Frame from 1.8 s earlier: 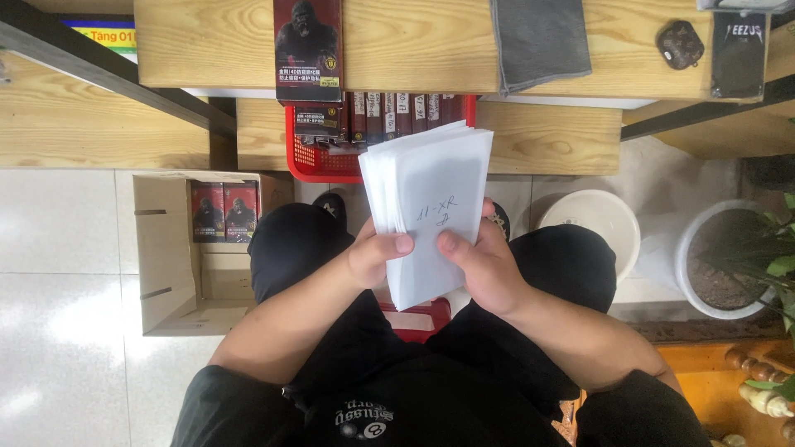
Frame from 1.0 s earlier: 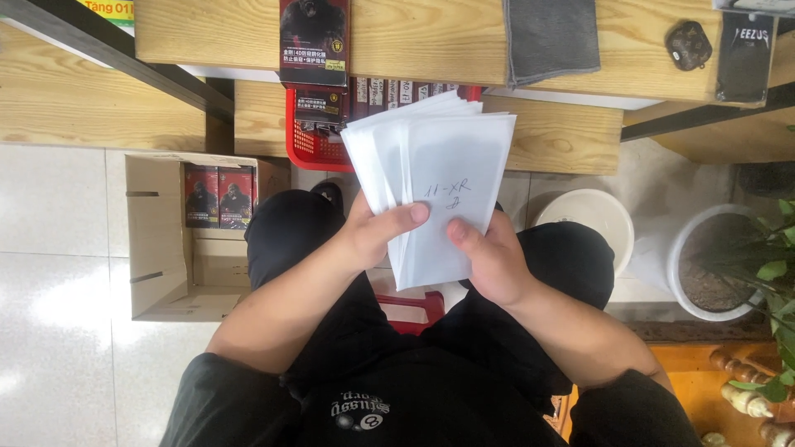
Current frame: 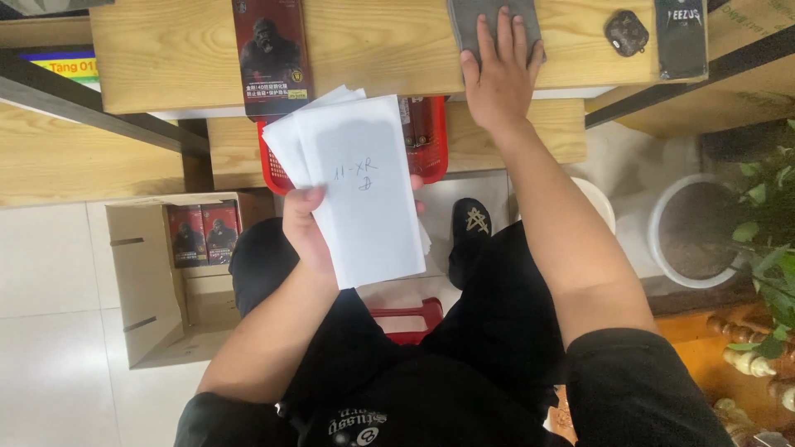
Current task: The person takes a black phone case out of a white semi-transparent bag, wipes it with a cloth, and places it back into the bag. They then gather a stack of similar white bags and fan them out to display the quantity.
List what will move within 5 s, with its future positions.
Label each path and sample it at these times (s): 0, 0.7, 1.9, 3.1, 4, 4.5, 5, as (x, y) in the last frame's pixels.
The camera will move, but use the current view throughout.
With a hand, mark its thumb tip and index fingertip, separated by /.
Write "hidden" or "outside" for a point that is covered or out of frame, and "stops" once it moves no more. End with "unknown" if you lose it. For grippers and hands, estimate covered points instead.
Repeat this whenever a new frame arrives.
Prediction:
stack of white semi-transparent bags: (358, 186) (370, 183) (394, 167) (393, 163) stops
left hand: (320, 193)/(376, 143) (341, 189)/(389, 139) (376, 197)/(363, 128) (383, 173)/(343, 129) (359, 163)/(340, 123) (341, 160)/(330, 125) (345, 159)/(327, 129)
right hand: (467, 51)/(482, 16) (457, 47)/(459, 53) (409, 210)/(408, 208) (420, 203)/(404, 209) (426, 193)/(408, 200) stops

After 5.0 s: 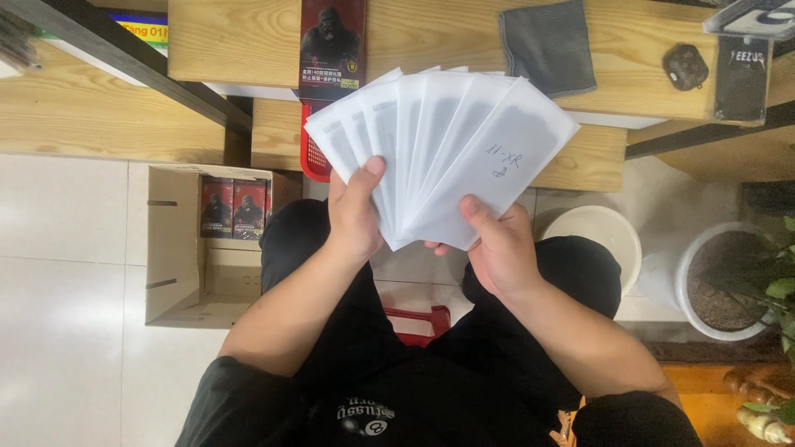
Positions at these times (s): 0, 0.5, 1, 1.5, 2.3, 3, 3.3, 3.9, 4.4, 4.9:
stack of white semi-transparent bags: (435, 154) (435, 152) (439, 148) (440, 144) (440, 143) (440, 141) (440, 138) stops
left hand: (391, 147)/(374, 118) (414, 146)/(382, 113) (356, 147)/(368, 125) (374, 133)/(372, 116) (361, 133)/(363, 114) (352, 134)/(364, 118) (356, 129)/(361, 118) (333, 141)/(350, 121) (345, 128)/(361, 115) (347, 127)/(362, 121)
right hand: (464, 192)/(444, 197) (464, 191)/(444, 194) (469, 188)/(449, 198) (474, 187)/(450, 193) (474, 185)/(453, 195) (480, 185)/(457, 191) (483, 182)/(459, 186) (486, 183)/(462, 188) (488, 184)/(467, 180) (486, 177)/(466, 171)

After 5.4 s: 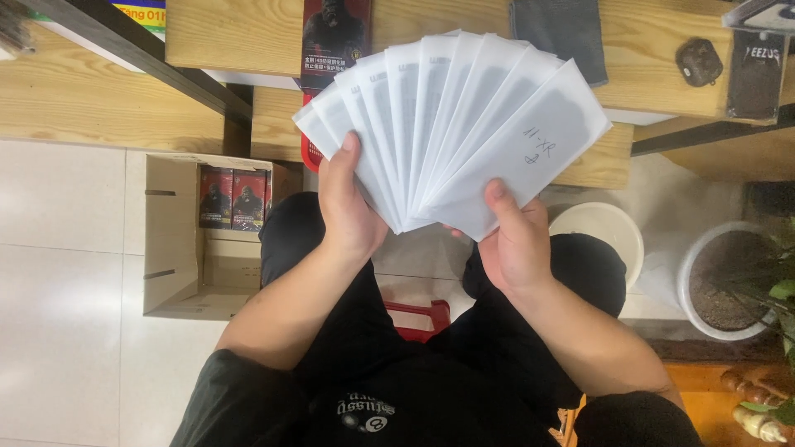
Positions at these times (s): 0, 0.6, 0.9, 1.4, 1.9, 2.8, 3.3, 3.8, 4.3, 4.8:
left hand: (351, 120)/(365, 105) (359, 124)/(364, 109) (361, 122)/(364, 109) (370, 121)/(367, 107) (375, 124)/(370, 109) (382, 124)/(372, 107) (386, 128)/(373, 107) (395, 130)/(375, 105) (405, 128)/(377, 101) (362, 117)/(370, 107)

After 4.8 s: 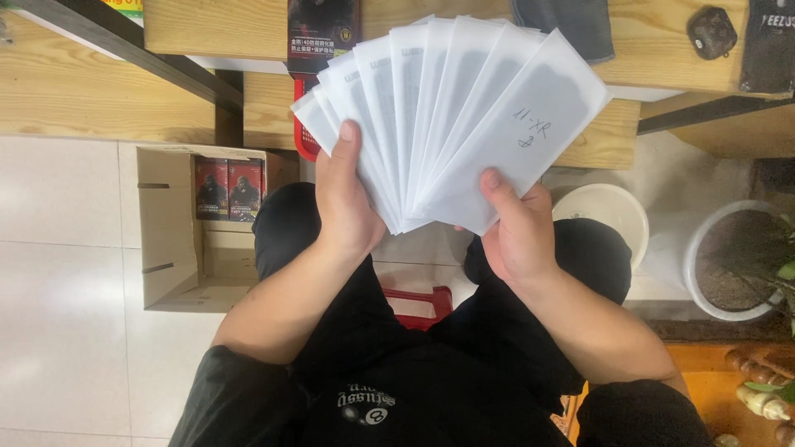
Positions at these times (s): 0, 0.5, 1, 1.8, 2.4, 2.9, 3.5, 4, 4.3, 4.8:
right hand: (488, 167)/(475, 166) (490, 166)/(476, 165) (489, 167)/(474, 161) (491, 167)/(475, 164) (491, 167)/(482, 149) (489, 167)/(480, 148) (490, 168)/(483, 145) (489, 168)/(485, 144) (487, 169)/(483, 144) (485, 172)/(481, 149)

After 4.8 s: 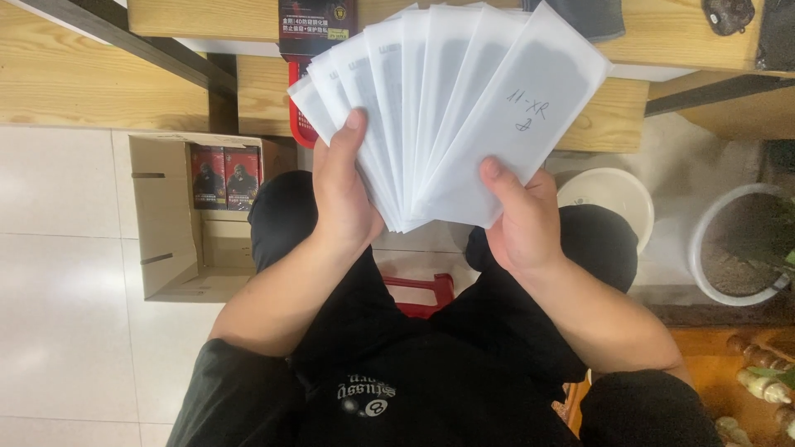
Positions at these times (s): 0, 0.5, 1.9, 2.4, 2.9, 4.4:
stack of white semi-transparent bags: (443, 110) (443, 111) (443, 126) (450, 128) (442, 144) outside
left hand: (360, 92)/(360, 78) (369, 96)/(362, 78) (416, 147)/(392, 89) (431, 158)/(396, 91) (464, 166)/(430, 91) (456, 19)/outside
right hand: (488, 158)/(484, 134) (485, 152)/(482, 134) (466, 172)/(459, 159) (463, 175)/(453, 168) (431, 193)/(432, 181) (445, 18)/outside

